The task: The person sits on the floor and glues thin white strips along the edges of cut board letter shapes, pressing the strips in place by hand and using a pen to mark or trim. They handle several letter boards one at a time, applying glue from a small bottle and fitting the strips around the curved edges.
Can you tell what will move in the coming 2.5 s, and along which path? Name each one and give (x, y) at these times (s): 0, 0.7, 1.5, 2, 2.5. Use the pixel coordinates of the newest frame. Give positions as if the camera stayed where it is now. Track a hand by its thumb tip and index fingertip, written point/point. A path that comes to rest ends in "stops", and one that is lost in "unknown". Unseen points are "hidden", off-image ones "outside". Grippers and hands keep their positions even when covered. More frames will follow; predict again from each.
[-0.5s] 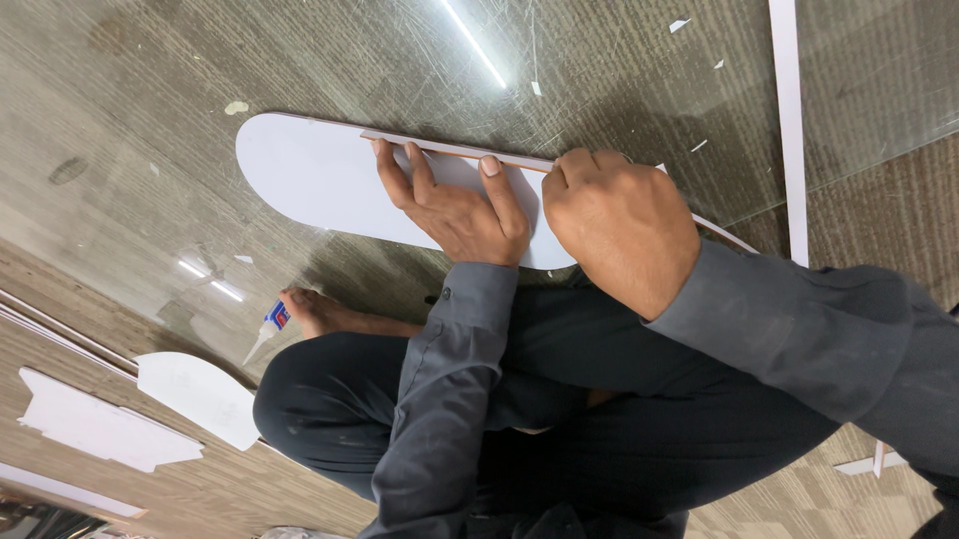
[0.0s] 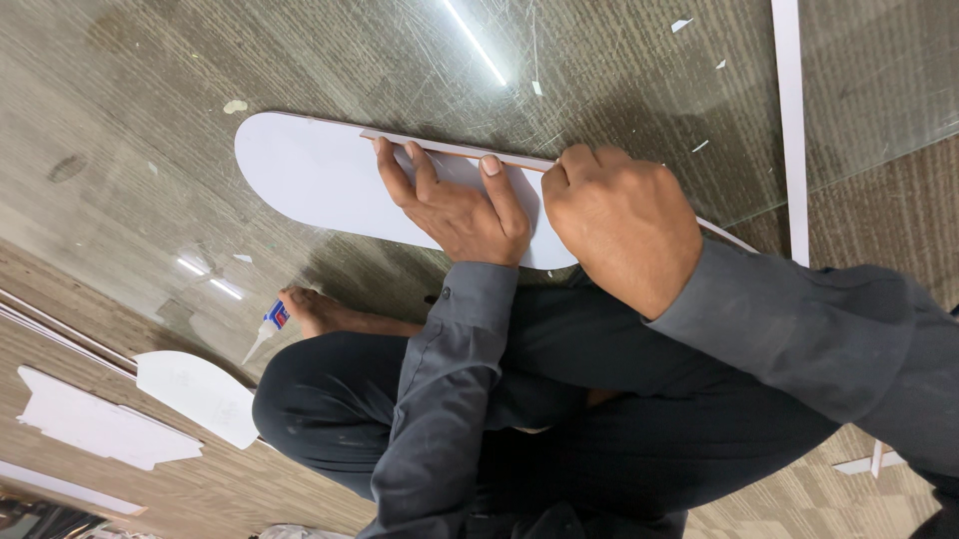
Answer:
right hand: (579, 200)/(577, 189) (569, 195)/(568, 181) (569, 194)/(567, 181) (568, 195)/(565, 179) (566, 196)/(562, 175)

